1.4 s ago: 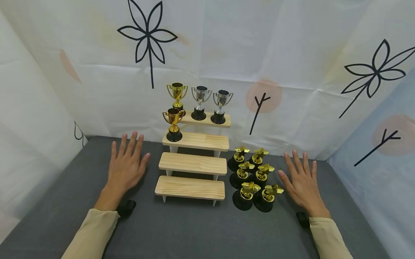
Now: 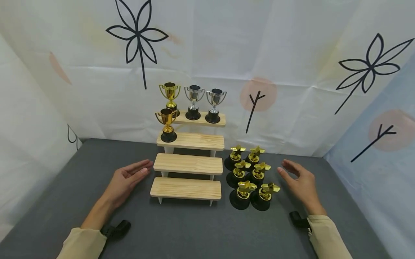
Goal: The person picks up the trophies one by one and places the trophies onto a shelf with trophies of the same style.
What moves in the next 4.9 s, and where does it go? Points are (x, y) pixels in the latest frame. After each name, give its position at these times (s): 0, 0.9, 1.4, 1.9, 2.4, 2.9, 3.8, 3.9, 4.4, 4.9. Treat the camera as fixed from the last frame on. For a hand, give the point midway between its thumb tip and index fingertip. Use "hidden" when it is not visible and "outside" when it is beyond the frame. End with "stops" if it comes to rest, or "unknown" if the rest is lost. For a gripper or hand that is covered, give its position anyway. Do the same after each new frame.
gold star trophy with black base: (263, 196) (263, 196) (263, 196) (263, 196) (264, 196) (265, 196) (280, 180) (281, 176) (277, 159) (252, 145)
left hand: (146, 166) (154, 187) unknown
right hand: (281, 166) (277, 169) (279, 171) (276, 182) (269, 188) (269, 189) (288, 170) (289, 167) (286, 149) (259, 134)

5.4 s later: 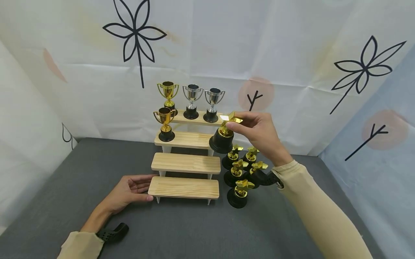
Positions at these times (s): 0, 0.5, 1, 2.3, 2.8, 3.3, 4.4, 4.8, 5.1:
gold star trophy with black base: (224, 135) (207, 131) (194, 130) (191, 128) stops
right hand: (227, 122) (206, 118) (192, 117) (188, 116) (188, 116) (190, 116) (232, 137) (244, 156) (250, 166)

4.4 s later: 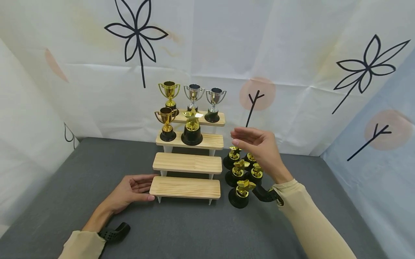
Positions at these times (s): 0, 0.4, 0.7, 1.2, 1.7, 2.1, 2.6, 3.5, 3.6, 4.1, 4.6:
gold star trophy with black base: (241, 194) (241, 194) (241, 194) (241, 194) (241, 194) (241, 194) (240, 194) (243, 192) (243, 192) (245, 191) (247, 188)
right hand: (233, 137) (245, 156) (251, 166) (253, 178) (249, 183) (246, 185) (243, 186) (248, 185) (249, 185) (251, 185) (254, 180)

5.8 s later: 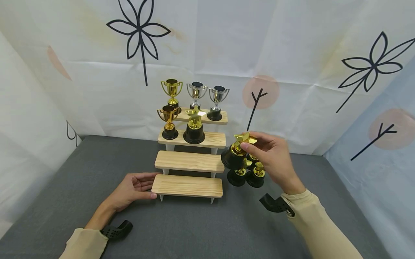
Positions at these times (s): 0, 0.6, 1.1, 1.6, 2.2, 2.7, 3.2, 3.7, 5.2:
gold star trophy with black base: (237, 152) (228, 139) (223, 135) (220, 131) (217, 131) stops
right hand: (242, 141) (231, 127) (225, 122) (221, 118) (217, 117) (216, 117) (217, 118) (229, 121) (270, 154)

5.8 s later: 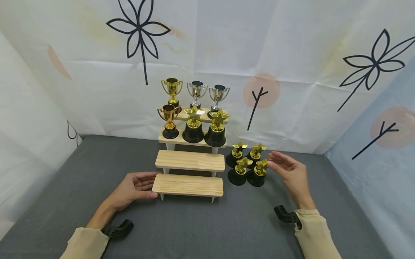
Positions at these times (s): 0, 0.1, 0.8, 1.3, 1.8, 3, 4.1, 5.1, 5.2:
gold star trophy with black base: (259, 173) (259, 173) (258, 172) (258, 173) (258, 172) (263, 171) (266, 167) (263, 168) (263, 168)
right hand: (270, 159) (268, 159) (263, 163) (262, 164) (262, 165) (269, 162) stops

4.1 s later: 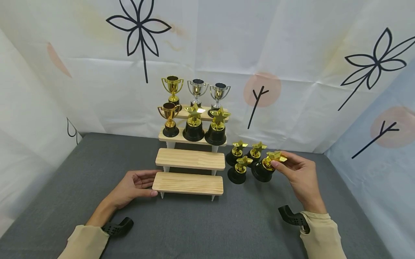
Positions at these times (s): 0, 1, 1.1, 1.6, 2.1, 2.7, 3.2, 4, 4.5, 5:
gold star trophy with black base: (267, 166) (264, 167) (264, 167) (261, 168) (252, 169) (235, 167) (214, 162) (187, 154) (179, 153) (172, 151)
right hand: (274, 158) (271, 159) (271, 159) (268, 161) (258, 162) (239, 158) (216, 152) (186, 143) (176, 141) (168, 140)

